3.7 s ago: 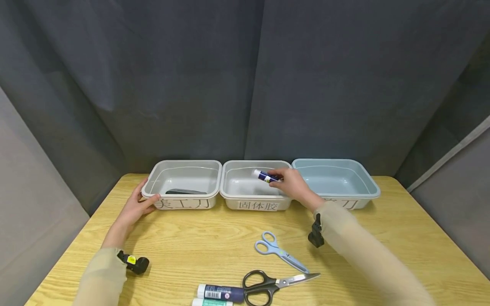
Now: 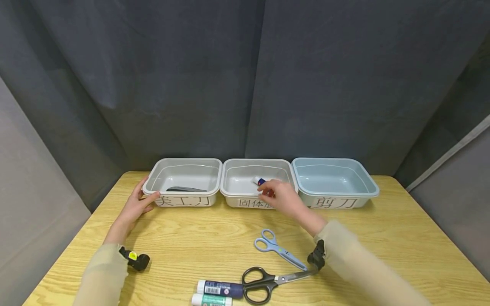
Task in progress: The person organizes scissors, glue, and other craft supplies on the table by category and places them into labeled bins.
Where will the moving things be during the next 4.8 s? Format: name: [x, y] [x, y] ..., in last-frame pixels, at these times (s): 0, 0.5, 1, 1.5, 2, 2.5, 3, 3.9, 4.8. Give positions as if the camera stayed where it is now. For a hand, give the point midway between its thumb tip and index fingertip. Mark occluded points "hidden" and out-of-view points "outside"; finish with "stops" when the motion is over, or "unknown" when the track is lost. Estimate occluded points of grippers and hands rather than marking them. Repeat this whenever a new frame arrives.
large dark blue glue stick: [220, 288] [220, 288] [220, 288] [220, 288] [220, 288] [219, 290] [220, 281] [237, 235] [255, 200]
right hand: [265, 194] [259, 212] [244, 239] [233, 270] [231, 282] [230, 288] [230, 279] [247, 235] [264, 201]

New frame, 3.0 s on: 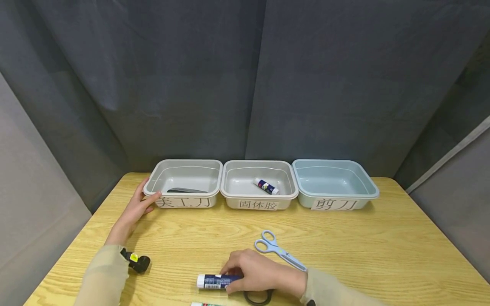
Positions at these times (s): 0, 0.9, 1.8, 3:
large dark blue glue stick: [220, 282] [237, 236] [255, 201] [261, 180]
right hand: [230, 280] [248, 236] [264, 202] [270, 180]

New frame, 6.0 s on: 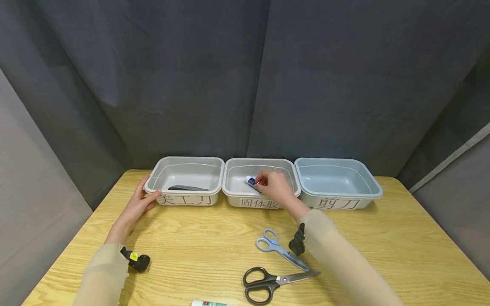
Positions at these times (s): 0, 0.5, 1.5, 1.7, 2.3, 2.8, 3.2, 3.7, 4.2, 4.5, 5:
green and white glue stick: [211, 303] [211, 303] [211, 303] [211, 303] [211, 303] [212, 303] [215, 292] [228, 251] [239, 214] [244, 199] [246, 182]
right hand: [262, 183] [255, 198] [235, 250] [229, 266] [223, 297] [223, 298] [226, 289] [239, 250] [251, 216] [255, 202] [256, 186]

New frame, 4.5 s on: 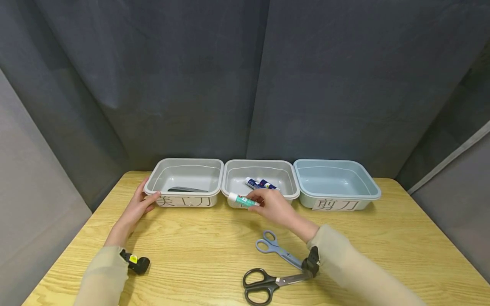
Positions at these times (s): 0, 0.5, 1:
green and white glue stick: [243, 201] [246, 183] [248, 180]
right hand: [254, 203] [256, 187] [258, 182]

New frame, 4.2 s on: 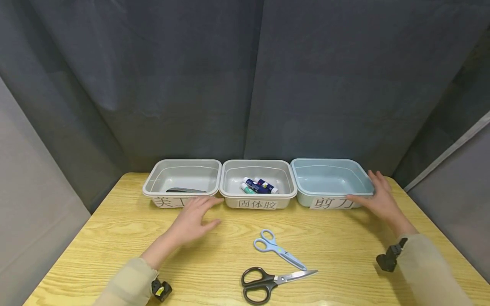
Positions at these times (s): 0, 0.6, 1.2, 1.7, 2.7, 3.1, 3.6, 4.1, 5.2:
black-handled scissors: [274, 281] [274, 281] [274, 280] [276, 275] [281, 241] [289, 219] [301, 197] [305, 184] [323, 178]
left hand: [230, 208] [264, 271] [263, 281] [265, 272] [272, 237] [280, 218] [294, 200] [299, 187] [317, 180]

